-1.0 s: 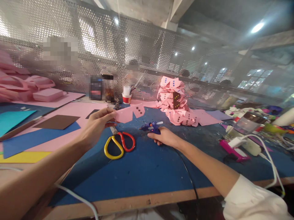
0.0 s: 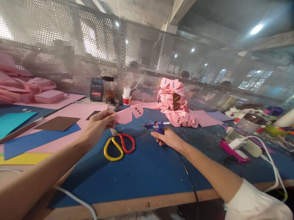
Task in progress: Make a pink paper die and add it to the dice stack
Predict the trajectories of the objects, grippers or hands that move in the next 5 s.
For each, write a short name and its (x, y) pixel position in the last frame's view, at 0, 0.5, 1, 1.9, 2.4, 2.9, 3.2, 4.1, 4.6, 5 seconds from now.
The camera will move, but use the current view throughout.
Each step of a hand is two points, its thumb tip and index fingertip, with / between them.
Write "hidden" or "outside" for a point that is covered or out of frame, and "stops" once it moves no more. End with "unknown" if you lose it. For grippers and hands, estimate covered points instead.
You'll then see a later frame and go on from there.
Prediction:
pink paper die cutout with dark dots: (128, 114) (129, 115) (137, 121) (140, 125) stops
blue hot glue gun: (156, 126) (161, 124) (155, 130) (149, 139) stops
left hand: (119, 115)/(119, 116) (121, 116)/(120, 118) (127, 122)/(128, 124) (131, 125)/(130, 126) stops
right hand: (151, 133)/(156, 138) (156, 131)/(159, 138) (151, 138)/(157, 144) (153, 145)/(154, 144) (155, 144)/(152, 142) (154, 144)/(152, 142) (154, 144)/(153, 142) (155, 144)/(153, 141) (153, 144)/(152, 143) (153, 145)/(152, 143)

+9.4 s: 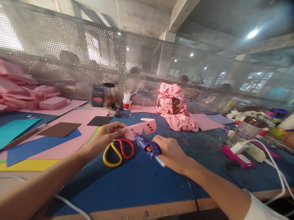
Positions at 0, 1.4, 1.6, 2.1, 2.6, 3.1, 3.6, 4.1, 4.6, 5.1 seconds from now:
blue hot glue gun: (148, 145) (148, 146) (148, 146) (148, 146) (148, 146) (148, 146) (148, 146) (148, 146) (148, 146) (153, 138)
right hand: (154, 149)/(155, 149) (155, 149)/(155, 149) (155, 149)/(155, 149) (155, 150)/(156, 149) (155, 150)/(156, 150) (155, 150)/(156, 150) (155, 150)/(156, 150) (155, 151)/(156, 151) (155, 150)/(156, 151) (150, 145)/(158, 148)

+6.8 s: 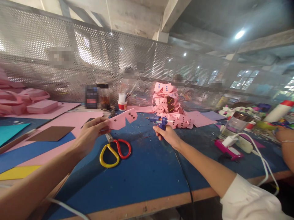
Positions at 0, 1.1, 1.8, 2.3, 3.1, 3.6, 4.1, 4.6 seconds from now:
pink paper die cutout with dark dots: (122, 119) (120, 119) (121, 121) (121, 121) (121, 120) (127, 124) (132, 127) (133, 128)
blue hot glue gun: (160, 122) (152, 113) (149, 111) (149, 111) (151, 108) (152, 124) (143, 141) (143, 145)
left hand: (113, 120)/(112, 123) (111, 120)/(110, 123) (111, 121)/(111, 125) (111, 121)/(110, 125) (111, 121)/(111, 124) (117, 123)/(117, 127) (120, 126)/(120, 131) (121, 128)/(121, 131)
right hand: (154, 126)/(156, 133) (147, 117)/(150, 121) (146, 115)/(148, 118) (146, 116)/(148, 119) (148, 112)/(150, 116) (146, 132)/(150, 139) (144, 148)/(148, 147) (148, 148)/(147, 148)

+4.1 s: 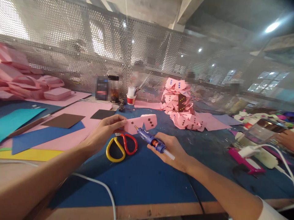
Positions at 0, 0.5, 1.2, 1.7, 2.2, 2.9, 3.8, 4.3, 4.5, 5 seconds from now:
pink paper die cutout with dark dots: (141, 123) (142, 124) (142, 124) (142, 125) (142, 124) (133, 115) (133, 115) (139, 120) stops
blue hot glue gun: (151, 140) (150, 144) (151, 144) (151, 143) (151, 143) (162, 127) (162, 127) (150, 141) stops
left hand: (129, 121)/(128, 126) (130, 123)/(129, 126) (130, 123)/(129, 126) (130, 122)/(129, 127) (129, 122)/(128, 126) (121, 115)/(121, 118) (122, 115)/(121, 118) (127, 119)/(127, 123) stops
right hand: (151, 147)/(156, 146) (155, 148)/(154, 147) (156, 148)/(155, 149) (155, 148)/(154, 147) (155, 147)/(154, 147) (159, 133)/(163, 138) (157, 133)/(161, 139) (148, 148)/(154, 147) stops

